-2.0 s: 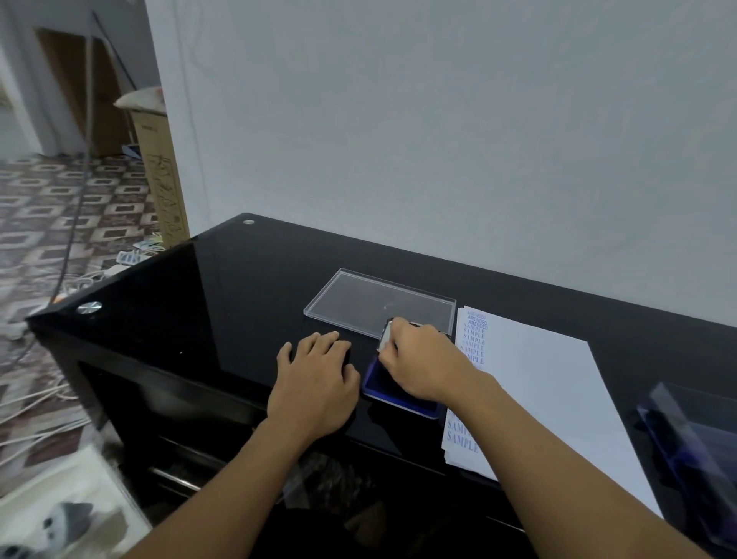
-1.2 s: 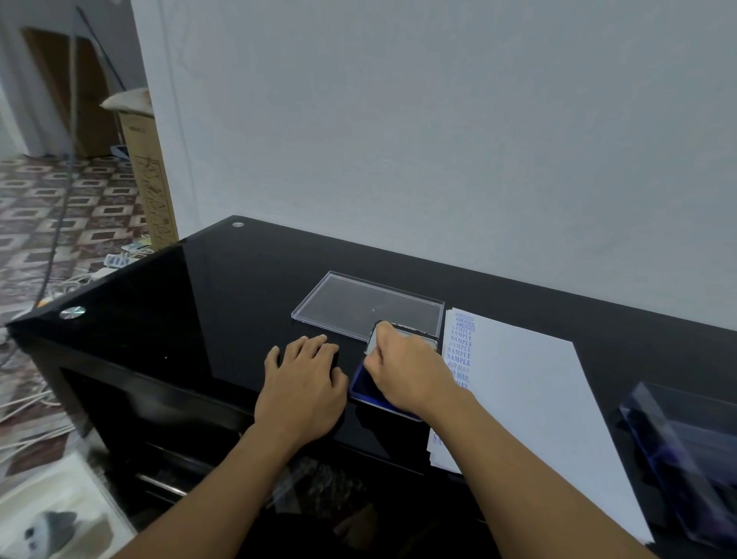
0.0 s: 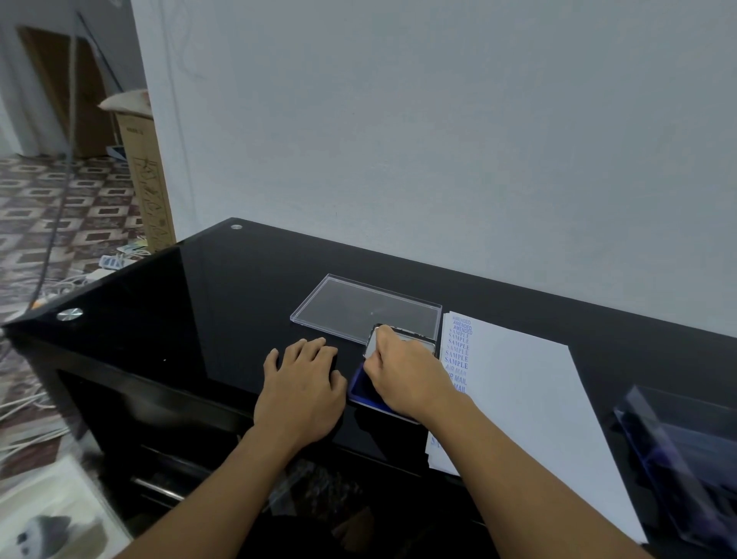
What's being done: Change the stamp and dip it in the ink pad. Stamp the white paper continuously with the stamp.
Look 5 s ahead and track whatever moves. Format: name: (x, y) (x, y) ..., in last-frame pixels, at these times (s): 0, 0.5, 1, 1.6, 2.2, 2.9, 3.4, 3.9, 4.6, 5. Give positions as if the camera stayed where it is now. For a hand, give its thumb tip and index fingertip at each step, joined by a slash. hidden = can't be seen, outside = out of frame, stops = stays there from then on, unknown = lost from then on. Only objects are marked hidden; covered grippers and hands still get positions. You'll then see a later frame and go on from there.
small black rubber stamp with blue handle: hidden hidden hidden (401, 343) (514, 326) (489, 320) (483, 322) (481, 324) stops
left hand: (337, 367)/(335, 344) (336, 367)/(335, 344) (336, 366)/(335, 343) (333, 358)/(333, 334) (421, 294)/(425, 291) (453, 308)/(462, 296) (452, 315)/(458, 314) stops
right hand: (370, 350)/(380, 355) (369, 350)/(378, 354) (371, 350)/(380, 354) (391, 336)/(399, 348) (515, 313)/(517, 317) (489, 299)/(494, 310) (481, 301)/(486, 309) (480, 305)/(485, 313) stops

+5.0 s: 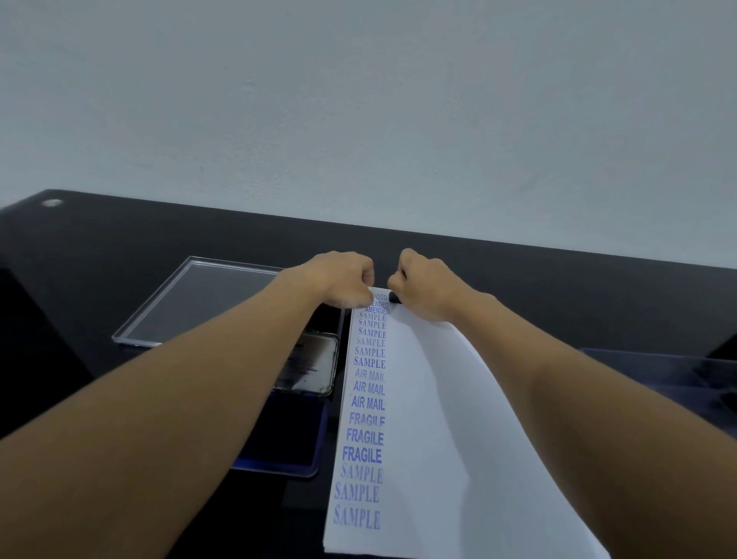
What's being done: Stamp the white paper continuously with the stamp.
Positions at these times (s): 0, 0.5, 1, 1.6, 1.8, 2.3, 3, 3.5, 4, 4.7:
small black rubber stamp with blue handle: (395, 297) (394, 298) (394, 298) (394, 298) (395, 297) (444, 243) (447, 250) (317, 376) (272, 371) hidden
left hand: (365, 296)/(370, 287) (364, 297)/(370, 288) (364, 298)/(369, 289) (364, 298)/(369, 288) (365, 299)/(370, 289) (367, 273)/(371, 258) (313, 268)/(321, 252) (210, 383)/(215, 365) (194, 398)/(203, 358) (192, 402)/(202, 364)
right hand: (397, 278)/(407, 282) (396, 277)/(407, 282) (397, 277)/(407, 282) (397, 278)/(406, 282) (397, 277)/(406, 283) (449, 217)/(454, 224) (456, 233)/(456, 244) (317, 333)/(351, 356) (253, 372)/(268, 377) (223, 389)/(244, 391)

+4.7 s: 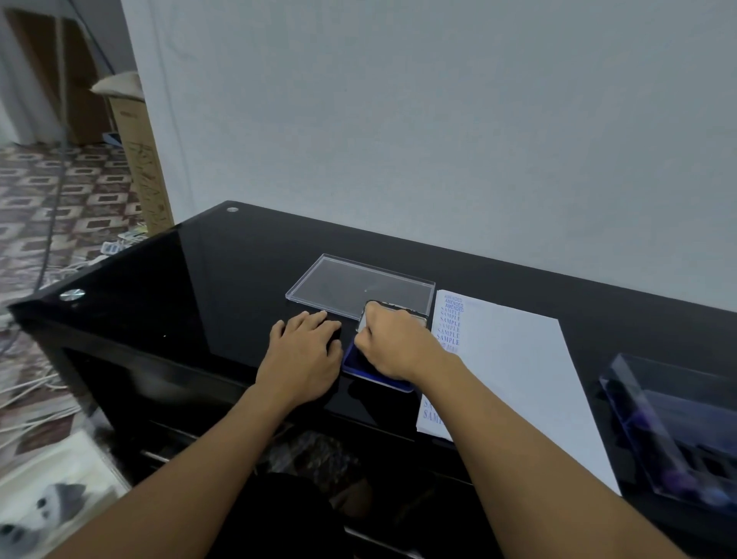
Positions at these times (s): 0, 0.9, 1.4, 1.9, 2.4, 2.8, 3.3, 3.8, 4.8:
left hand: (336, 338)/(338, 319) (333, 336)/(339, 318) (333, 337)/(338, 319) (334, 338)/(339, 319) (334, 337)/(339, 319) (334, 338)/(339, 319) (334, 337)/(339, 318) (333, 335)/(339, 317) (355, 287)/(365, 281)
right hand: (362, 328)/(374, 331) (365, 327)/(376, 329) (363, 329)/(374, 332) (364, 328)/(373, 330) (364, 329)/(373, 331) (365, 330)/(373, 332) (364, 329)/(374, 331) (366, 328)/(375, 330) (418, 294)/(420, 301)

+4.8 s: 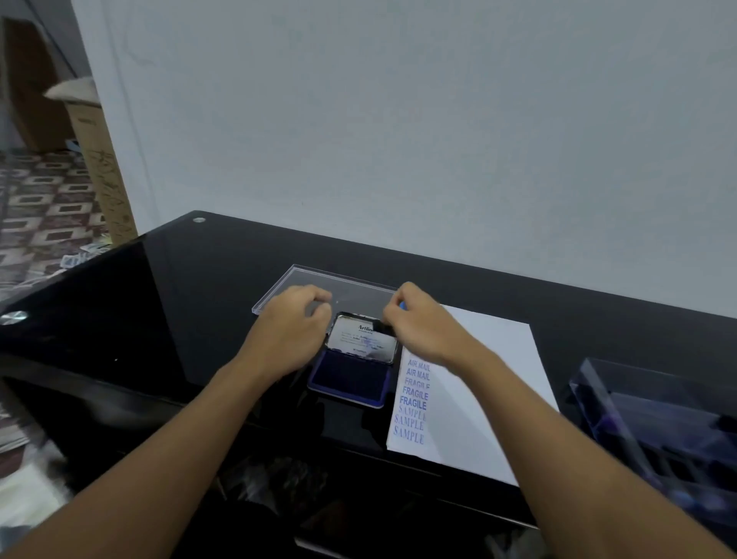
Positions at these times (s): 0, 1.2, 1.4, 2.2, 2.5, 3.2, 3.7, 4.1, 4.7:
small black rubber stamp with blue handle: hidden (455, 308) (453, 309) (445, 316) stops
left hand: (321, 301)/(333, 294) (417, 294)/(418, 289) (417, 301)/(418, 298) (417, 310)/(413, 306) stops
right hand: (387, 307)/(389, 314) (454, 286)/(459, 295) (449, 291)/(456, 298) (446, 300)/(452, 304) stops

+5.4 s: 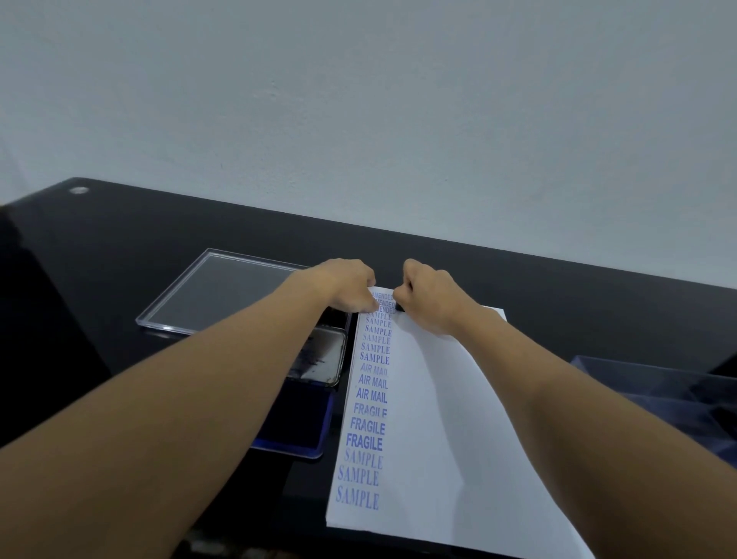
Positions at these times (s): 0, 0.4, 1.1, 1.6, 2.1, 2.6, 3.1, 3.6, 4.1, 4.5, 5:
small black rubber stamp with blue handle: (400, 307) (399, 307) (442, 264) (453, 276) (413, 321) (314, 386) (282, 415) hidden hidden hidden hidden
left hand: (373, 303)/(365, 294) (372, 303)/(364, 294) (369, 302)/(362, 298) (349, 252)/(348, 232) (257, 313)/(262, 290) (204, 382)/(212, 348) (200, 387)/(209, 352) stops
right hand: (404, 288)/(414, 292) (403, 287)/(413, 291) (448, 242)/(457, 248) (463, 268)/(459, 268) (420, 301)/(435, 318) (324, 355)/(340, 369) (282, 380)/(295, 390) (275, 387)/(284, 404) (277, 391)/(281, 410) stops

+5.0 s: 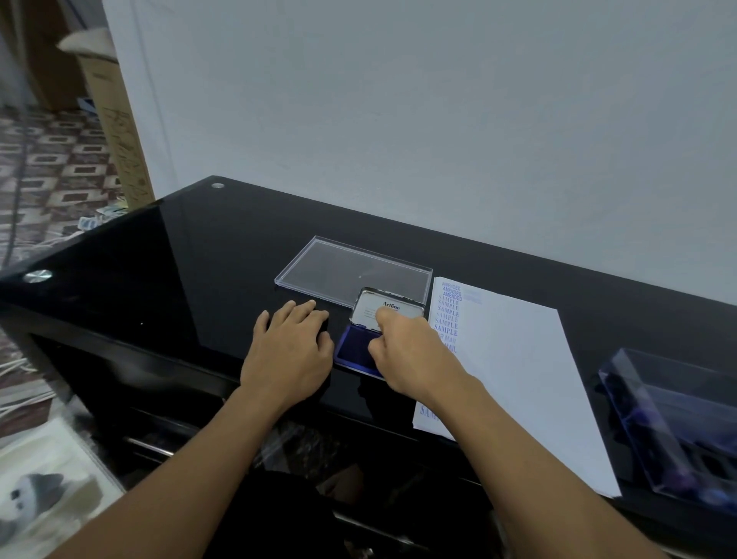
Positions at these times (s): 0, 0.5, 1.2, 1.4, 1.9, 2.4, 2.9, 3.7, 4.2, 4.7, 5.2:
left hand: (324, 328)/(325, 307) (324, 328)/(326, 306) (324, 327)/(326, 308) (325, 328)/(327, 308) (325, 328)/(327, 308) (324, 328)/(325, 309) (324, 328)/(326, 309) (324, 328)/(327, 309) (323, 328)/(326, 307) (324, 329)/(326, 306) (406, 281)/(405, 275)
right hand: (382, 334)/(388, 343) (380, 334)/(382, 341) (383, 331)/(390, 339) (380, 331)/(386, 337) (372, 320)/(379, 325) (372, 323)/(378, 329) (371, 319)/(375, 322) (382, 322)/(390, 326) (356, 337)/(359, 332) (363, 337)/(371, 336) (456, 278)/(467, 287)

